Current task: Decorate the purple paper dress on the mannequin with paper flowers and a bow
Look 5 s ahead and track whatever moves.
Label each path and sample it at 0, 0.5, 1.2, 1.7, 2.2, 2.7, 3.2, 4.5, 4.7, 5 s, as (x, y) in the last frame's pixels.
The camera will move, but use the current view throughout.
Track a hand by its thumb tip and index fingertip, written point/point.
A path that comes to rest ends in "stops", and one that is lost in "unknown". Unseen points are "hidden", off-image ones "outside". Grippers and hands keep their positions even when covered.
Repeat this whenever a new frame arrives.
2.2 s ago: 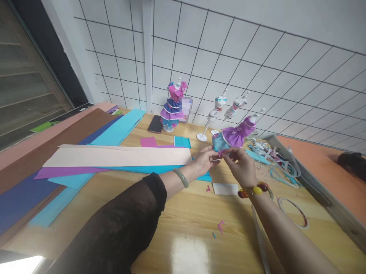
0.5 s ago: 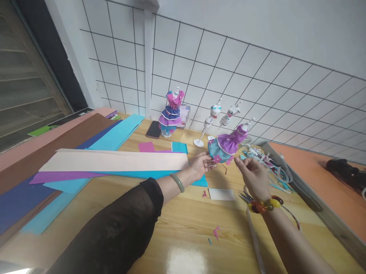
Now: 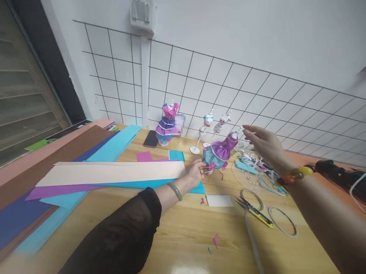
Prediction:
left hand: (206, 165)/(207, 160) (209, 168)/(208, 164) (209, 168)/(209, 162) (209, 169)/(209, 163) (205, 166)/(203, 162) (193, 157)/(194, 159) (207, 164)/(205, 174) (205, 204)/(210, 198) (203, 206)/(209, 205) (203, 203)/(204, 200)
right hand: (244, 131)/(242, 128) (236, 128)/(238, 135) (233, 127)/(234, 132) (235, 127)/(234, 131) (237, 130)/(235, 133) (239, 134)/(239, 131) (263, 217)/(262, 211) (265, 254)/(260, 257) stops

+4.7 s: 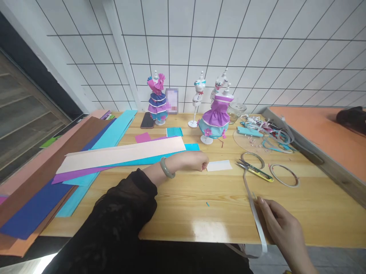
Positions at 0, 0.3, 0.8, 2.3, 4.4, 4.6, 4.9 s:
left hand: (200, 171)/(204, 170) (200, 170)/(200, 167) (207, 174)/(210, 171) (233, 198)/(235, 195) (230, 191)/(232, 193) stops
right hand: (258, 203)/(256, 207) (255, 202)/(254, 205) (211, 203)/(209, 207) (222, 142)/(222, 143) (274, 148)/(272, 148) (258, 192)/(265, 199) (260, 183)/(260, 185)

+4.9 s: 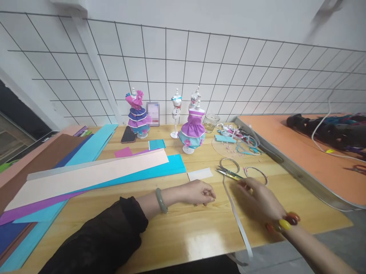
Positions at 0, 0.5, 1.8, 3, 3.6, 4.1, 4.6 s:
yellow and black snips: (231, 175) (230, 171) (239, 190) (261, 176) (243, 188) (241, 182) (237, 177)
tape roll with trailing white strip: (229, 166) (229, 166) (204, 176) (217, 190) (216, 170) (211, 204) (216, 166)
left hand: (211, 202)/(215, 202) (212, 201)/(216, 203) (218, 184)/(220, 183) (217, 182)/(210, 190) (209, 165)/(207, 172) (219, 198)/(213, 201) (205, 164)/(204, 168)
right hand: (237, 188)/(238, 190) (234, 177)/(232, 171) (225, 193)/(225, 193) (246, 177)/(251, 187) (228, 188)/(229, 198) (224, 189)/(229, 192) (219, 180)/(222, 191)

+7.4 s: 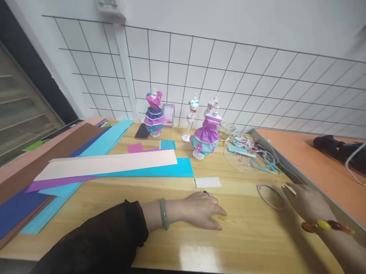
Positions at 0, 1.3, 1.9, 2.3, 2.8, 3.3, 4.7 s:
pale paper piece with blue edge: (208, 182) (206, 175) (202, 172) (204, 171) (203, 171) (203, 164) (213, 174)
yellow and black snips: (290, 190) (281, 185) stops
left hand: (223, 233)/(226, 217) (209, 176)/(205, 177) (203, 171)/(202, 174) (204, 170)/(203, 172) (204, 170)/(203, 173) (192, 159)/(202, 168) (207, 176)/(203, 166)
right hand: (282, 188)/(280, 191) (208, 176)/(206, 181) (209, 175)/(205, 173) (210, 174)/(206, 173) (210, 175)/(207, 174) (214, 175)/(208, 172) (212, 171)/(209, 165)

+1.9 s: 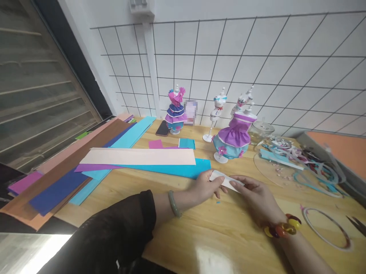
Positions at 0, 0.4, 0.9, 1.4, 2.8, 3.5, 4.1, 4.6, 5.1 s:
pale paper piece with blue edge: (226, 181) (225, 180) (225, 180) (223, 172) (231, 188) (230, 188) (228, 185) (226, 179) (228, 181)
left hand: (227, 178)/(224, 180) (228, 176)/(226, 179) (227, 177)/(226, 179) (214, 162)/(225, 173) (231, 185)/(226, 172) (231, 184)/(226, 174) (232, 185)/(227, 175) (229, 181)/(225, 172) (233, 186)/(231, 179)
right hand: (233, 183)/(228, 180) (235, 182)/(230, 181) (235, 183)/(230, 182) (239, 184)/(232, 179) (238, 179)/(234, 171) (237, 180)/(236, 178) (238, 178)/(235, 174) (236, 180)/(234, 166) (239, 178)/(236, 168)

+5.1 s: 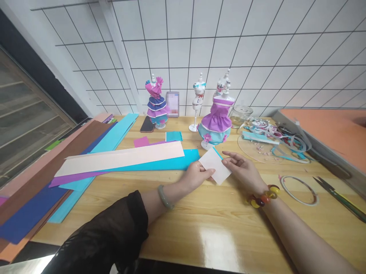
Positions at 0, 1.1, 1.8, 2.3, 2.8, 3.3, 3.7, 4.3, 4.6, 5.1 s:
pale paper piece with blue edge: (216, 166) (215, 177) (216, 177) (215, 177) (220, 171) (220, 168) (220, 167) (215, 162) stops
bright pink paper piece: (141, 142) (143, 142) (175, 148) (188, 173) (209, 177) (211, 173) stops
left hand: (220, 171)/(218, 164) (145, 135)/(142, 138) (179, 142)/(181, 132) (198, 169)/(196, 168) (211, 167)/(210, 167) (209, 163)/(207, 163) (209, 162)/(206, 163) (208, 163)/(209, 162) (209, 165)/(209, 160) (210, 165)/(205, 151)
right hand: (224, 161)/(221, 153) (218, 169)/(215, 163) (218, 168)/(215, 164) (218, 167)/(215, 163) (220, 164)/(218, 160) (221, 164)/(219, 160) (220, 165)/(218, 165) stops

